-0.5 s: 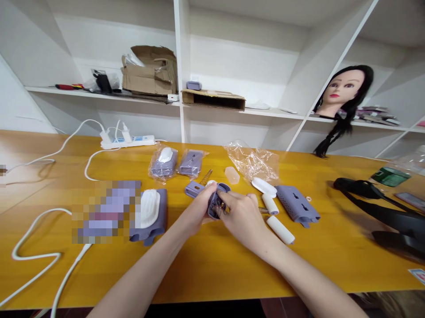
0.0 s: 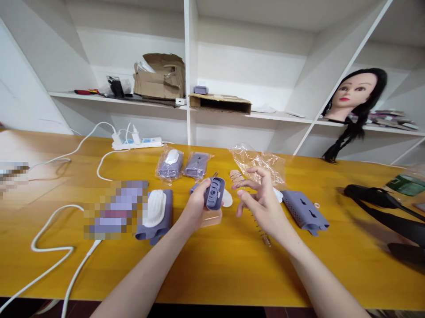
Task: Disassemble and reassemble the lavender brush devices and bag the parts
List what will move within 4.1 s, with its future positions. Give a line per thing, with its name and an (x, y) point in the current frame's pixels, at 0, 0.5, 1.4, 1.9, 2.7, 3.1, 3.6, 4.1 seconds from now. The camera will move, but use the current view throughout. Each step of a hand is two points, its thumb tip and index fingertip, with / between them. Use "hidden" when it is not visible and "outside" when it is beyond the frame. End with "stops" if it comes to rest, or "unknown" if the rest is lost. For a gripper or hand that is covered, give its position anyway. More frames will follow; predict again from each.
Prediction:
lavender end cap: (215, 193) (217, 196) (222, 204) stops
long metal coil spring: (256, 216) (251, 216) (253, 205) (254, 210) (249, 213) (252, 204) (251, 200) (252, 194)
left hand: (210, 179)/(219, 185) (213, 181)/(222, 191) (221, 187)/(226, 194) stops
right hand: (241, 190)/(241, 176) (232, 208)/(229, 194) (225, 207)/(223, 201) (226, 204)/(226, 195) (226, 203)/(224, 198) (221, 202)/(223, 195) (226, 205)/(222, 195) (228, 204)/(226, 198)

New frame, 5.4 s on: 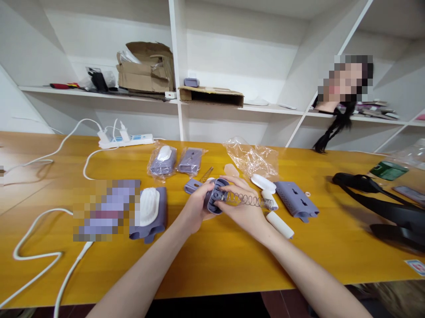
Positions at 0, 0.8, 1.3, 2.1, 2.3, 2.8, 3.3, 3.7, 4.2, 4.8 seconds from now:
long metal coil spring: (248, 200) (249, 216) (246, 214) (249, 216) (249, 212) (248, 212) (248, 214) (248, 207) (243, 188) (248, 199)

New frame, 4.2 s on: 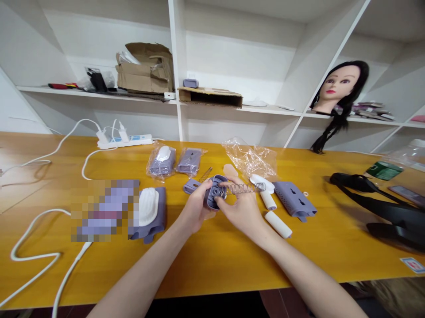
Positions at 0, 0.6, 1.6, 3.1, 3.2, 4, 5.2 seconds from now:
lavender end cap: (215, 193) (217, 197) (216, 195) (211, 191) (211, 191) (212, 192) (194, 178)
long metal coil spring: (242, 188) (246, 199) (243, 197) (225, 180) (225, 177) (226, 178) (223, 171)
lavender perforated brush housing: (294, 200) (294, 200) (294, 200) (294, 200) (294, 200) (302, 187) (274, 162)
left hand: (213, 181)/(220, 182) (217, 185)/(220, 186) (214, 184)/(219, 185) (207, 181)/(219, 184) (207, 181)/(218, 184) (209, 182)/(219, 186) (193, 173)/(185, 163)
right hand: (220, 195)/(214, 188) (222, 196)/(218, 194) (221, 197)/(216, 193) (249, 180)/(244, 176) (256, 179)/(250, 178) (289, 181)/(305, 169) (279, 153)/(278, 157)

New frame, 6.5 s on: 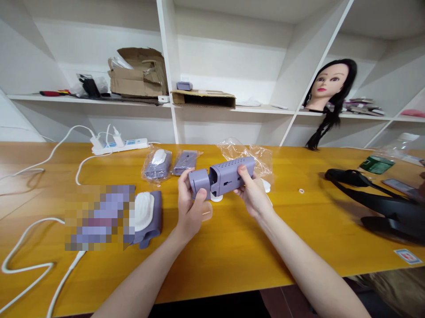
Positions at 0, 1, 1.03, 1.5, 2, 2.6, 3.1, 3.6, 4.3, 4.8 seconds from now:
lavender end cap: (200, 184) (201, 188) (201, 188) (189, 180) (188, 189) (188, 191) (188, 192) (191, 184) (187, 186) (189, 190)
lavender perforated brush housing: (232, 176) (231, 177) (231, 177) (220, 178) (218, 187) (213, 189) (213, 190) (219, 182) (211, 187) (212, 191)
left hand: (204, 187)/(194, 170) (218, 195)/(196, 174) (219, 195)/(196, 174) (206, 185)/(188, 164) (177, 175)/(190, 172) (177, 177)/(190, 175) (175, 176)/(189, 175) (173, 166)/(191, 160) (179, 172)/(191, 168) (180, 174)/(197, 174)
right hand: (239, 163)/(238, 169) (237, 168)/(239, 171) (236, 169)/(239, 171) (237, 167)/(235, 163) (231, 178)/(235, 170) (230, 179)/(233, 176) (229, 181)/(234, 175) (236, 181)/(242, 166) (223, 211)/(227, 162) (221, 209)/(221, 172)

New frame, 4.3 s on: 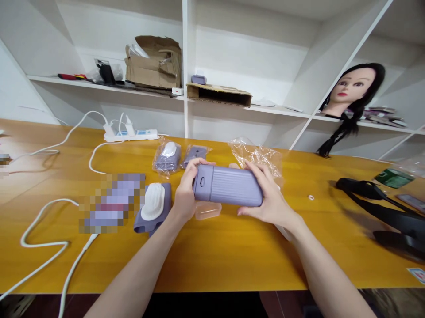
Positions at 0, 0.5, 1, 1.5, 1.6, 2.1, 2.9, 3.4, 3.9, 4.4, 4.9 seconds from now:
lavender end cap: (203, 182) (205, 186) (211, 186) (217, 192) (219, 198) (227, 232) hidden hidden hidden hidden hidden
lavender perforated brush housing: (236, 186) (235, 190) (243, 183) (247, 183) (247, 187) (230, 190) (247, 208) (247, 208) (247, 209) (246, 208) (242, 205)
white roller: (284, 206) (284, 206) (284, 206) (284, 206) (281, 206) (274, 206) (270, 190) (261, 192) (262, 193) (263, 198) (261, 195)
left hand: (196, 167)/(207, 164) (197, 169)/(212, 170) (215, 175)/(216, 170) (235, 202)/(229, 169) (241, 215)/(235, 170) (243, 210)/(233, 183) (251, 228)/(242, 184) (250, 225)/(239, 179) (251, 226)/(241, 178) (250, 226)/(244, 178) (244, 215)/(242, 183)
right hand: (236, 210)/(245, 161) (234, 208)/(239, 171) (248, 204)/(268, 147) (263, 198)/(262, 151) (264, 200)/(259, 152) (268, 201)/(268, 196) (267, 187)/(261, 176) (259, 187)/(252, 179) (259, 189)/(256, 181) (265, 202)/(257, 182) (260, 199)/(259, 172)

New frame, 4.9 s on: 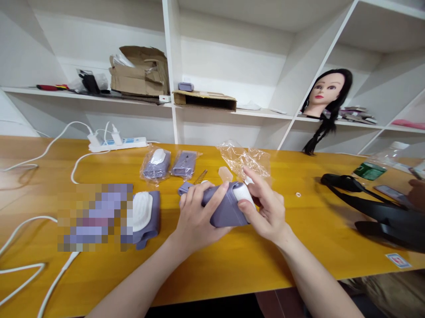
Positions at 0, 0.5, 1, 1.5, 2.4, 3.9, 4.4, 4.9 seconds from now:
lavender end cap: hidden hidden (198, 228) (192, 207) (194, 211) (194, 256) (199, 252) (205, 248)
lavender perforated brush housing: (227, 207) (227, 205) (194, 186) (173, 182) (183, 184) (210, 220) (211, 215) (213, 211)
white roller: (242, 195) (241, 195) (191, 155) (184, 157) (171, 159) hidden hidden hidden
white roller: (271, 225) (271, 225) (271, 225) (257, 216) (211, 195) (219, 185) (221, 188) (216, 184)
left hand: (230, 217)/(227, 185) (231, 223)/(225, 179) (197, 177)/(200, 174) (160, 171)/(176, 168) (165, 166)/(184, 168) (212, 191)/(217, 202) unknown
right hand: (241, 200)/(238, 173) (239, 182)/(227, 179) (249, 188)/(249, 187) (252, 212)/(251, 209) (213, 200)/(210, 193) (227, 187)/(219, 180) (222, 192)/(216, 184) (232, 177)/(226, 178)

